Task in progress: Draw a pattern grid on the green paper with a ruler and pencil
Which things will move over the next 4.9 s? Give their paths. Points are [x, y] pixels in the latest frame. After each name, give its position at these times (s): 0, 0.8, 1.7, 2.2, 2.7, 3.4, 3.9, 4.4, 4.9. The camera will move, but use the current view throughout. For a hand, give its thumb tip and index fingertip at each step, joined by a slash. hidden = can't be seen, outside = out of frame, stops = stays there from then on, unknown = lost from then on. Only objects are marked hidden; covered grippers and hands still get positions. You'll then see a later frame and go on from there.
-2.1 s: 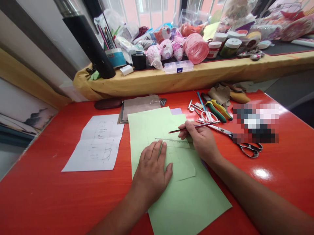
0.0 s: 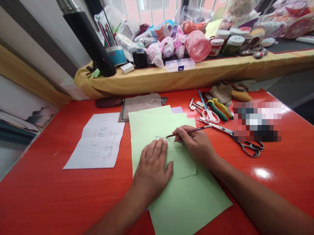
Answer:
red pencil: [189, 131] [190, 132] [198, 133] [205, 129] [205, 126] [205, 124] [209, 128] [211, 129] [223, 120]
clear plastic ruler: [173, 141] [173, 141] [175, 141] [181, 156] [183, 165] [181, 164] [178, 156] [178, 121] [197, 97]
left hand: [168, 159]/[168, 141] [169, 159]/[167, 142] [168, 159]/[168, 142] [169, 162]/[173, 153] [170, 166]/[168, 161] [170, 167]/[168, 168] [166, 165]/[159, 170] [143, 144]/[143, 140] [148, 156]/[152, 146]
right hand: [177, 128]/[174, 137] [179, 128]/[176, 138] [184, 130]/[189, 141] [193, 125]/[187, 124] [197, 123]/[191, 121] [197, 121]/[191, 120] [196, 123]/[187, 123] [194, 123]/[195, 132] [211, 109]/[206, 115]

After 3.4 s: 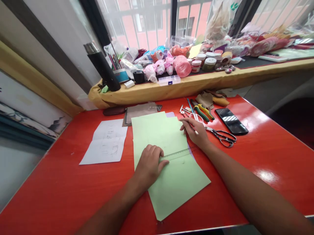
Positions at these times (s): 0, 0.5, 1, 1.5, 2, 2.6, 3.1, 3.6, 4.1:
red pencil: [189, 123] [189, 125] [190, 125] [200, 119] [199, 121] [195, 122] [192, 124] [191, 124] [195, 122]
clear plastic ruler: [173, 155] [170, 148] [167, 121] [181, 104] [177, 105] [175, 109] [171, 113] [170, 114] [176, 112]
green sheet with pencil lines: [155, 138] [155, 138] [155, 138] [155, 138] [155, 138] [156, 139] [156, 140] [162, 143] [163, 127]
left hand: [164, 159]/[162, 158] [160, 155]/[155, 160] [142, 138]/[142, 137] [147, 150]/[150, 143] [153, 158]/[154, 143] [153, 177]/[154, 146] [155, 179]/[156, 147] [154, 165]/[158, 155] [173, 152]/[165, 134]
right hand: [183, 121]/[180, 121] [180, 122]/[175, 123] [178, 122]/[180, 128] [191, 111]/[189, 117] [188, 113]/[187, 119] [185, 115]/[185, 120] [182, 117]/[182, 123] [181, 118]/[181, 123] [186, 116]/[185, 122]

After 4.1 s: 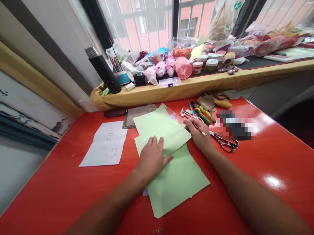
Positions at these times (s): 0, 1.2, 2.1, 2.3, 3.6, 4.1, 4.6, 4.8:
red pencil: [194, 125] [195, 124] [190, 127] [190, 126] [184, 132] [180, 136] [179, 137] [183, 132]
clear plastic ruler: [174, 115] [174, 112] [170, 122] [169, 121] [161, 131] [161, 140] [158, 140] [158, 131]
green sheet with pencil lines: [161, 130] [163, 145] [164, 144] [165, 144] [148, 135] stops
left hand: [171, 156]/[164, 137] [148, 117]/[146, 114] unknown
right hand: [184, 119]/[184, 126] [186, 118]/[185, 125] [181, 122]/[181, 127] [182, 121]/[181, 127] [173, 130]/[174, 136] [170, 135]/[168, 138] [169, 138]/[168, 137] [173, 130]/[172, 132]

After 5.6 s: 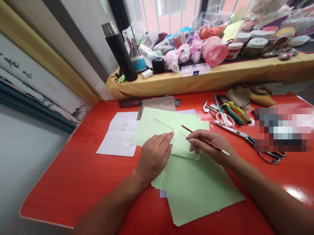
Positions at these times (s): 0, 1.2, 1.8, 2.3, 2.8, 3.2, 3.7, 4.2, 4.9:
red pencil: [205, 140] [216, 129] [212, 130] [204, 134] [197, 140] [195, 145] [193, 142] [201, 143] [206, 118]
clear plastic ruler: [174, 131] [178, 144] [178, 145] [179, 147] [172, 142] [169, 137] [174, 138] [176, 169] [177, 173]
green sheet with pencil lines: [167, 130] [167, 130] [167, 130] [166, 129] [162, 125] [161, 124] [161, 125] [166, 130] [166, 129]
stack of green and purple sheets: [194, 179] [194, 179] [194, 179] [194, 179] [184, 176] [176, 175] [184, 176] [188, 180] [188, 180]
left hand: [171, 143]/[175, 132] [171, 147]/[176, 140] [173, 150]/[177, 141] [174, 154]/[177, 139] [170, 148]/[171, 135] [167, 144]/[167, 132] [171, 145]/[170, 132] [166, 173]/[173, 157] [168, 177]/[176, 162]
right hand: [189, 139]/[187, 142] [203, 122]/[200, 127] [201, 124]/[198, 129] [194, 134]/[189, 129] [188, 139]/[183, 135] [186, 144]/[181, 141] [185, 147]/[179, 137] [193, 146]/[187, 140] [201, 120]/[199, 117]

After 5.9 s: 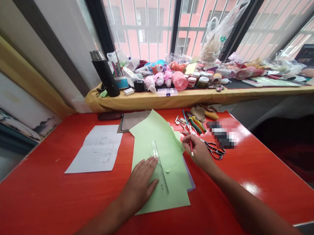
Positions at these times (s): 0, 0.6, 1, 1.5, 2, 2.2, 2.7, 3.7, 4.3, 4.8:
red pencil: [190, 142] [188, 144] [192, 142] [194, 144] [196, 154] [197, 155] [194, 157] [181, 155] [182, 146] [180, 155]
clear plastic ruler: [160, 166] [160, 162] [169, 166] [167, 165] [150, 163] [150, 162] [142, 157] [164, 157] [169, 142] [161, 151]
left hand: [154, 177]/[158, 158] [155, 174]/[159, 155] [160, 169]/[173, 157] [157, 164]/[172, 157] [143, 163]/[152, 152] [143, 163]/[152, 152] [137, 159]/[141, 147] [157, 167]/[158, 147] [149, 164]/[154, 166] [149, 167]/[155, 168]
right hand: [183, 142]/[184, 143] [178, 142]/[179, 143] [184, 141]/[185, 142] [185, 142]/[186, 143] [186, 151]/[187, 152] [188, 153]/[188, 154] [186, 153]/[185, 154] [168, 156]/[171, 159] [172, 148]/[174, 149] [171, 154]/[170, 157]

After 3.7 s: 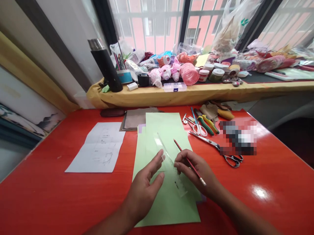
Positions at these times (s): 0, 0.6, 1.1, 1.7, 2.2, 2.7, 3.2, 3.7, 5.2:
red pencil: [189, 162] [192, 151] [188, 160] [185, 160] stops
clear plastic ruler: [170, 163] [175, 145] [166, 155] [165, 160] stops
left hand: [161, 174]/[162, 150] [152, 170]/[157, 172] [152, 172]/[158, 174] [159, 176]/[165, 165] stops
right hand: [174, 163]/[177, 166] [179, 152]/[181, 153] [177, 158]/[176, 162] [178, 160]/[173, 160] stops

